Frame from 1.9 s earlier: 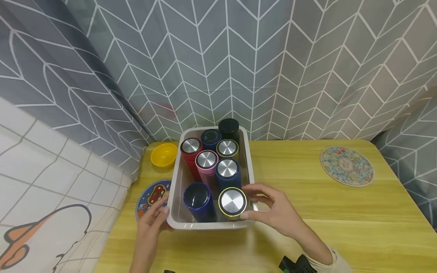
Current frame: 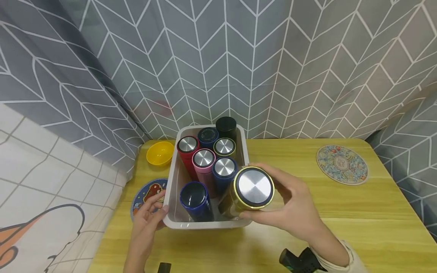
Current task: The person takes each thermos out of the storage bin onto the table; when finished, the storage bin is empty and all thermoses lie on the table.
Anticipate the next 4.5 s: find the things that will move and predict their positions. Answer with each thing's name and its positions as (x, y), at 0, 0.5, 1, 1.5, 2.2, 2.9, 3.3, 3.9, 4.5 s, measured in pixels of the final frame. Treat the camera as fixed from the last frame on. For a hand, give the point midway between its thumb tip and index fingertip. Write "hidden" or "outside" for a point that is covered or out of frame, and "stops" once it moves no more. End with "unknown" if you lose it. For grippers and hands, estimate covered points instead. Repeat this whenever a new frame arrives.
gold thermos with steel lid: (244, 193) (287, 169) (304, 159) (313, 154) (316, 152) (313, 150) stops
right hand: (245, 192) (299, 163) (309, 146) (322, 139) (323, 138) (323, 136) (323, 137) (331, 131) (285, 144)

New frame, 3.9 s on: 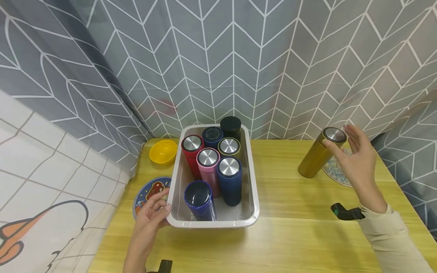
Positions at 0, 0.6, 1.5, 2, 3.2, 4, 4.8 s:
navy blue thermos with steel lid: (230, 180) (230, 180) (230, 180) (230, 182) (232, 184) (235, 182) (253, 165)
right hand: (337, 133) (290, 146) (236, 169) (226, 174) (226, 180) (231, 176) (257, 156)

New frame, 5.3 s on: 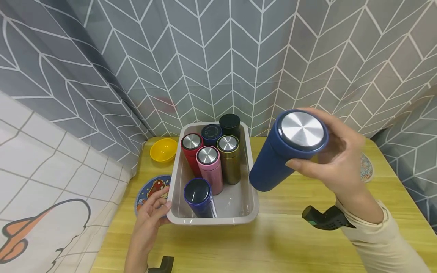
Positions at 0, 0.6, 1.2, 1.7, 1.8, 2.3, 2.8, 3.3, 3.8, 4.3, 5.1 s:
navy blue thermos with steel lid: (285, 150) (299, 155) (294, 156) (299, 154) (299, 154) (298, 153) (296, 152) (294, 153) stops
right hand: (292, 137) (302, 136) (297, 140) (303, 137) (305, 137) (305, 137) (303, 135) (302, 135) (304, 129) (277, 131) (240, 133)

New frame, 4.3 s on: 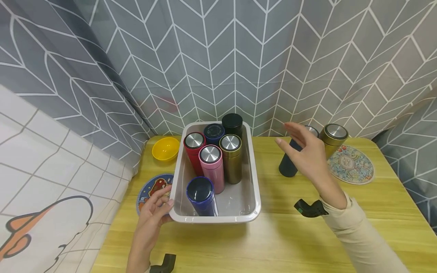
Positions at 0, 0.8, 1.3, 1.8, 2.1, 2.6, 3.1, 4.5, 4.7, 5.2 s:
olive gold thermos with steel lid: (232, 159) (232, 159) (232, 159) (231, 160) (231, 160) (231, 160) (233, 160) (243, 149) (250, 144) (271, 138)
right hand: (280, 131) (243, 133) (233, 136) (228, 145) (226, 147) (225, 148) (227, 148) (246, 135) (257, 130) (284, 123)

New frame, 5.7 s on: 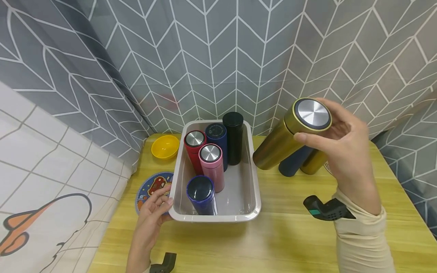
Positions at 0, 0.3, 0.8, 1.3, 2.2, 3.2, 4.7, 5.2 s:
olive gold thermos with steel lid: (289, 136) (293, 139) (283, 148) (277, 154) (272, 155) (272, 155) (276, 144) (276, 144)
right hand: (303, 120) (304, 124) (289, 132) (281, 136) (274, 141) (272, 140) (272, 126) (253, 124)

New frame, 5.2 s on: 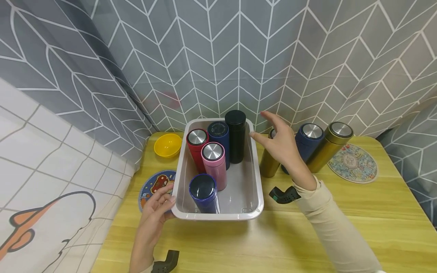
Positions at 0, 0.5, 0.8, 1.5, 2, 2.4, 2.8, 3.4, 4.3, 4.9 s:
black thermos: (236, 136) (236, 136) (236, 136) (236, 137) (236, 137) (237, 137) (238, 138) (239, 131) (247, 122) (263, 135)
right hand: (256, 122) (242, 120) (239, 118) (234, 121) (234, 121) (234, 123) (234, 124) (236, 117) (247, 107) (268, 119)

